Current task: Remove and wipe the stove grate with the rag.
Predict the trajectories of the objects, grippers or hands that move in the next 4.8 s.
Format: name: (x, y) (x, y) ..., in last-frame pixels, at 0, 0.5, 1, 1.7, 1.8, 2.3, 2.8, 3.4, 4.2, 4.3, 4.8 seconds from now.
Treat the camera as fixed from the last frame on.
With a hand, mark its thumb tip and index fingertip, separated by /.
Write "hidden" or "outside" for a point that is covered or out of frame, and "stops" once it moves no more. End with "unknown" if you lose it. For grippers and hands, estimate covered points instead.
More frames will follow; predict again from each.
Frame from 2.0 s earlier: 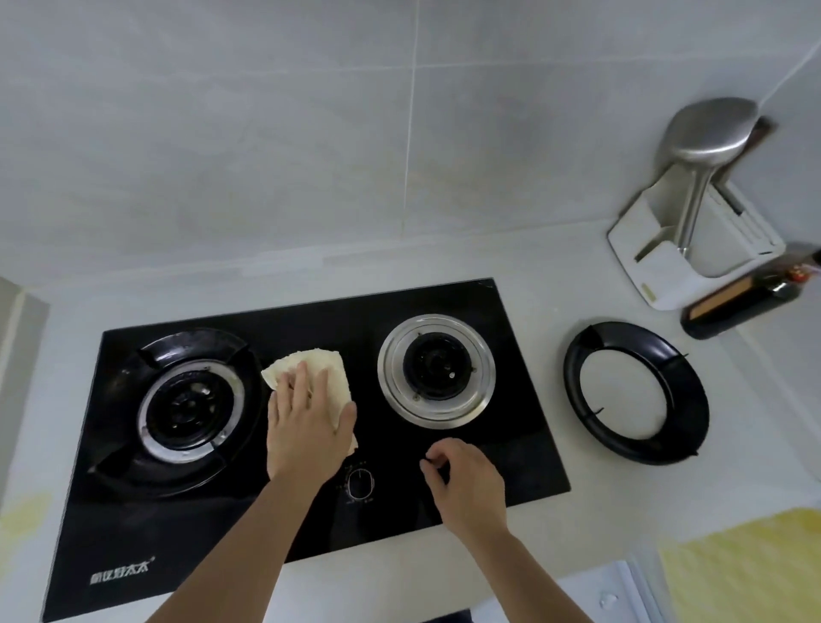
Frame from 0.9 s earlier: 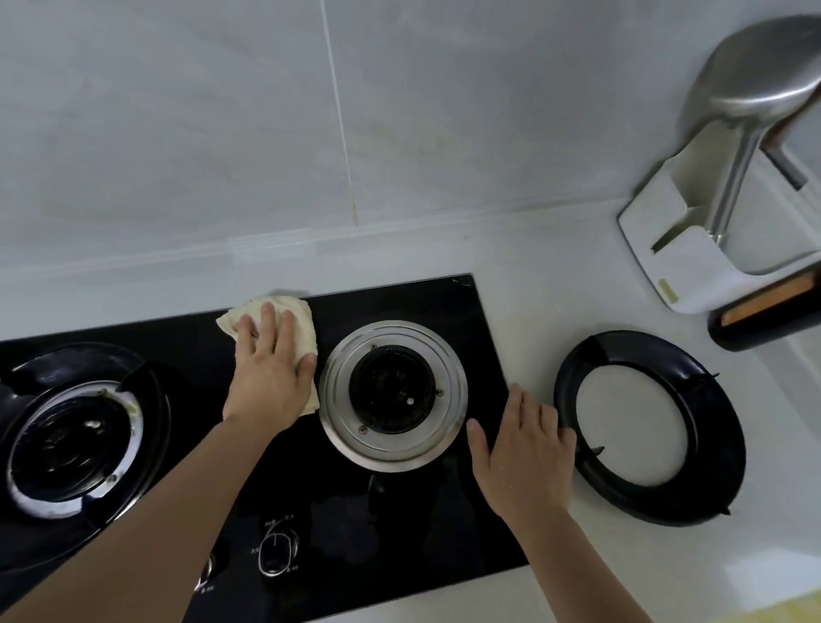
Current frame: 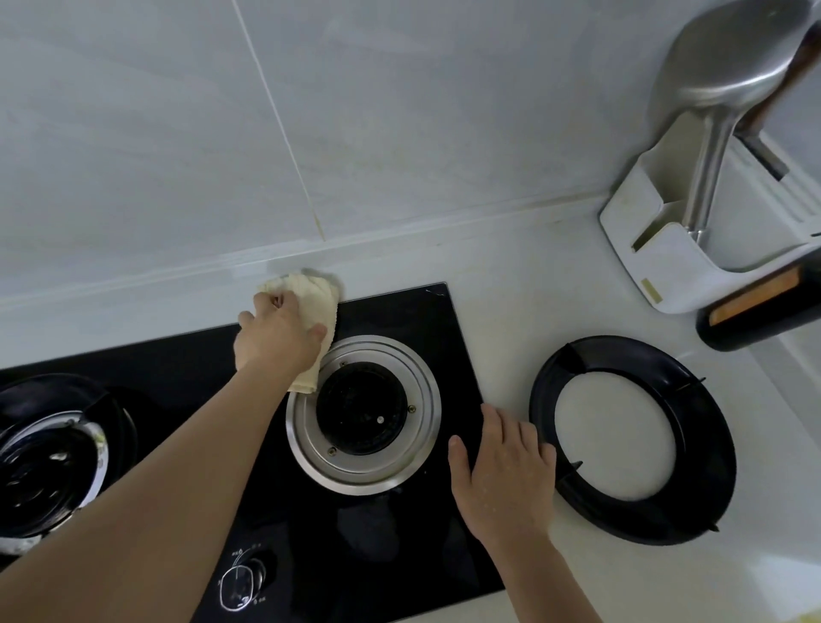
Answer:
cream cleaning rag: (304, 321) (308, 311) (363, 302) (454, 342) (460, 364) (472, 441) (367, 495) (267, 507) (370, 582) (373, 591) (466, 458)
left hand: (318, 324)/(286, 300) (331, 298)/(273, 298) (366, 301)/(347, 279) (477, 349)/(473, 323) (486, 371)/(482, 341) (500, 464)/(504, 428) (373, 504)/(385, 465) (299, 510)/(305, 469) (386, 614)/(403, 577) outside/(405, 586) (505, 449)/(495, 417)
right hand: (460, 438)/(488, 419) (460, 440)/(482, 417) (516, 433)/(521, 415) (517, 453)/(510, 433) (526, 457)/(515, 436) (554, 478)/(531, 455) (448, 568)/(438, 535) (370, 563)/(371, 534) (543, 582)/(521, 558) (560, 580)/(529, 556) (613, 586)/(572, 565)

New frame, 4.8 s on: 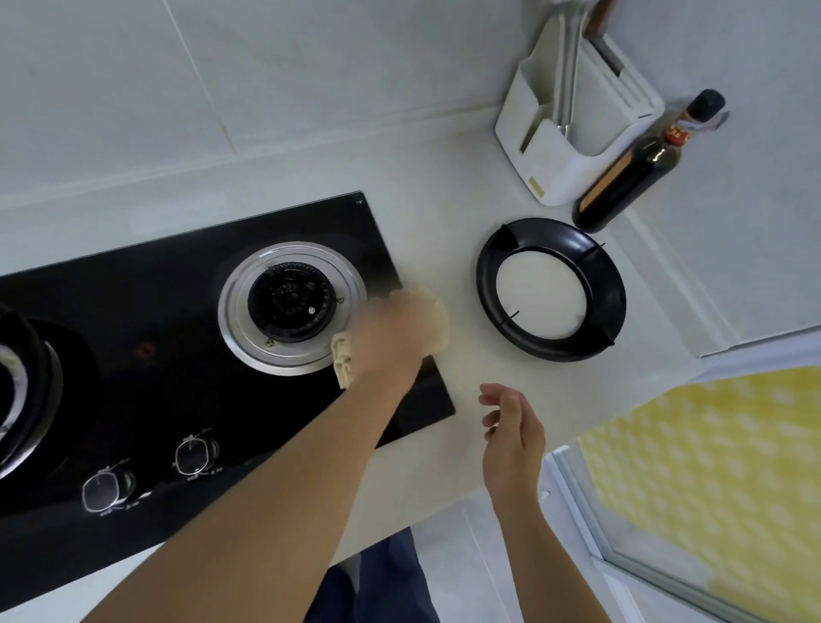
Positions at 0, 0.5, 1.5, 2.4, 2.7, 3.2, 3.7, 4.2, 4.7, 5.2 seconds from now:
cream cleaning rag: (395, 337) (311, 423) (214, 394) (161, 285) (156, 261) (173, 393) (123, 345) (268, 226) (369, 253) (366, 377)
left hand: (426, 323)/(417, 301) (328, 445)/(346, 406) (191, 419)/(205, 366) (133, 300)/(135, 252) (119, 272)/(126, 226) (162, 426)/(170, 371) (168, 401)/(132, 345) (267, 252)/(268, 216) (392, 283)/(390, 250) (374, 413)/(388, 378)
right hand: (512, 402)/(482, 394) (356, 433)/(351, 399) (219, 421)/(216, 382) (158, 295)/(149, 252) (150, 270)/(154, 234) (191, 407)/(172, 369) (160, 319)/(121, 302) (296, 223)/(281, 196) (409, 281)/(410, 272) (399, 439)/(408, 422)

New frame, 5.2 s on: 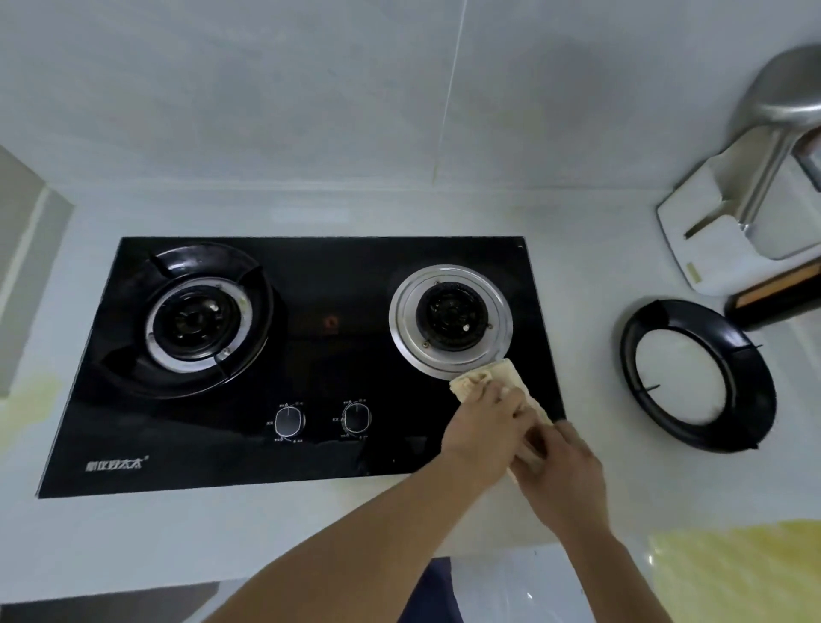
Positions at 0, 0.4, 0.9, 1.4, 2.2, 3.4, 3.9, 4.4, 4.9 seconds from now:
cream cleaning rag: (500, 401) (410, 448) (365, 478) (223, 481) (193, 494) outside outside (40, 414) (180, 401)
left hand: (503, 435)/(521, 408) (393, 491)/(427, 453) (344, 507)/(370, 467) (197, 576)/(229, 510) (195, 523)/(186, 475) (35, 441)/(24, 412) (29, 368)/(64, 335) (32, 360)/(73, 387) (189, 365)/(180, 360)
right hand: (515, 467)/(531, 454) (415, 514)/(419, 493) (380, 534)/(383, 510) (252, 568)/(253, 522) (237, 536)/(219, 487) (8, 432)/outside (5, 345)/(26, 334) (175, 315)/(187, 317) (215, 364)/(219, 377)

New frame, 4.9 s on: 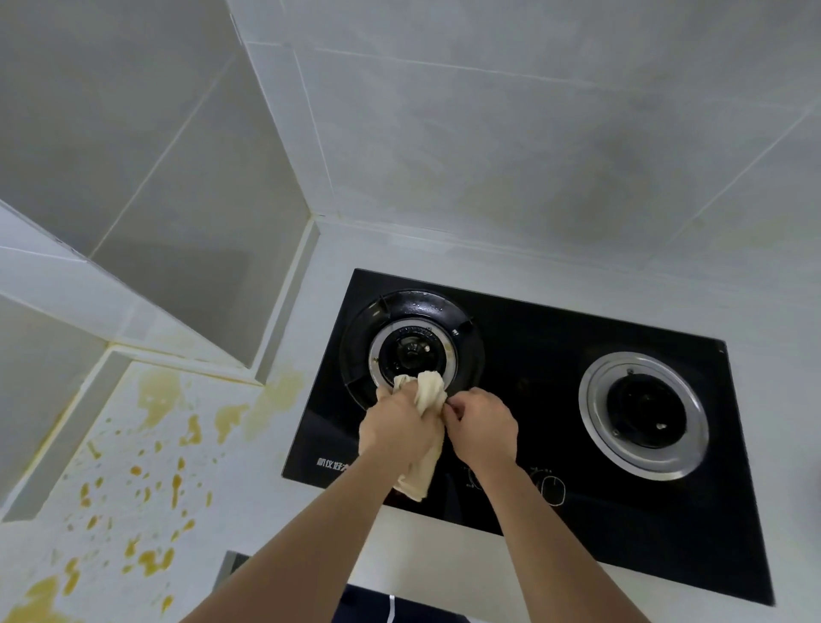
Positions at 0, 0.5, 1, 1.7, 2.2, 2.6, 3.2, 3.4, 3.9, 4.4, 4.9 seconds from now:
cream cleaning rag: (418, 430) (362, 396) (373, 410) (357, 393) (362, 408) (350, 407) (329, 399) (327, 357) (354, 380) (341, 346) (339, 428)
left hand: (434, 403)/(416, 393) (370, 401)/(374, 373) (399, 414)/(410, 392) (368, 402)/(381, 378) (395, 404)/(401, 383) (384, 405)/(392, 384) (358, 384)/(365, 383) (324, 359)/(339, 344) (343, 385)/(359, 366) (332, 358)/(360, 331) (362, 403)/(372, 393)
right hand: (445, 404)/(448, 417) (442, 401)/(445, 414) (440, 400)/(443, 420) (438, 398)/(442, 418) (438, 404)/(443, 426) (435, 403)/(439, 421) (460, 387)/(465, 399) (438, 374)/(456, 363) (371, 396)/(376, 409) (385, 397)/(390, 407) (387, 401)/(390, 408)

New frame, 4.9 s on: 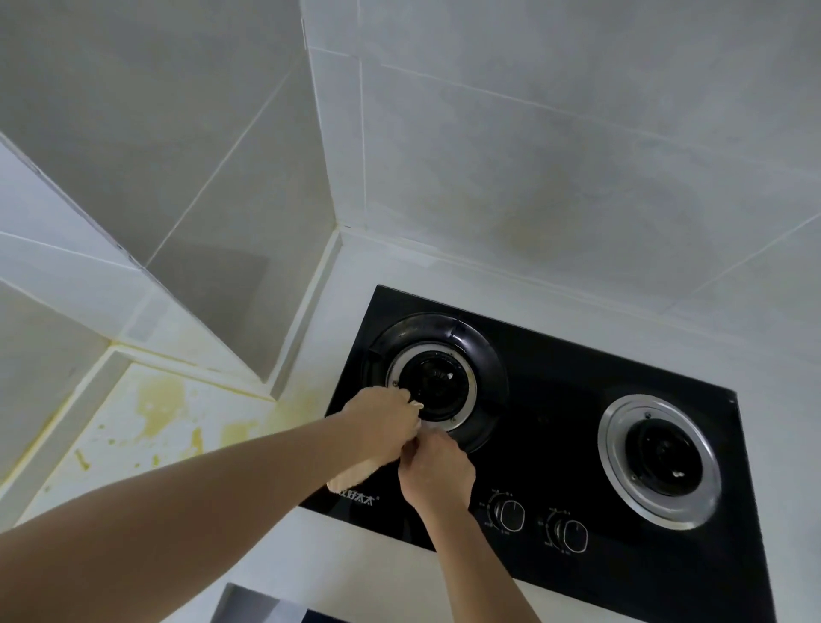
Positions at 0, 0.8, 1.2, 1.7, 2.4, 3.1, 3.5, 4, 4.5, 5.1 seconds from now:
cream cleaning rag: (359, 456) (347, 362) (375, 385) (366, 392) (371, 391) (372, 344) (366, 355) (361, 405) (348, 367) (367, 392)
left hand: (386, 430)/(395, 420) (366, 326)/(368, 323) (380, 388)/(395, 367) (370, 398)/(383, 379) (368, 389)/(386, 373) (363, 358)/(389, 336) (369, 363)/(387, 348) (389, 413)/(400, 401) (362, 352)/(379, 321) (369, 394)/(386, 379)
right hand: (412, 431)/(412, 438) (463, 435)/(479, 450) (397, 416)/(410, 439) (391, 417)/(390, 435) (385, 413)/(389, 429) (397, 419)/(402, 440) (399, 421)/(403, 438) (408, 431)/(411, 441) (484, 423)/(506, 431) (391, 416)/(399, 435)

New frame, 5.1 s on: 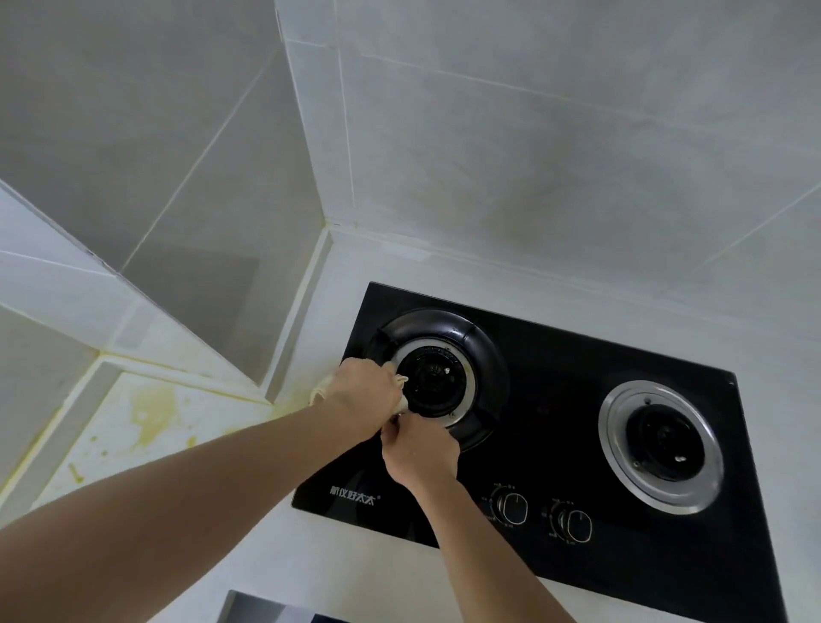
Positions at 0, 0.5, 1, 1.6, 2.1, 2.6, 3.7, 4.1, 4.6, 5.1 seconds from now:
cream cleaning rag: (364, 392) (368, 395) (362, 412) (380, 428) (595, 463) outside outside (799, 566) (452, 489) (376, 334)
black round stove grate: (436, 380) (434, 380) (432, 379) (433, 345) (567, 318) outside outside outside stops
left hand: (367, 394)/(383, 378) (373, 397)/(390, 377) (379, 384)/(382, 360) (389, 392)/(394, 392) (625, 425)/(621, 420) outside outside (820, 535)/(808, 532) (452, 457)/(455, 455) (376, 347)/(385, 323)
right hand: (390, 415)/(399, 433) (397, 424)/(405, 436) (388, 445)/(411, 429) (466, 418)/(456, 409) (690, 384)/(682, 399) outside outside outside (484, 489)/(474, 485) (434, 460)/(424, 453)

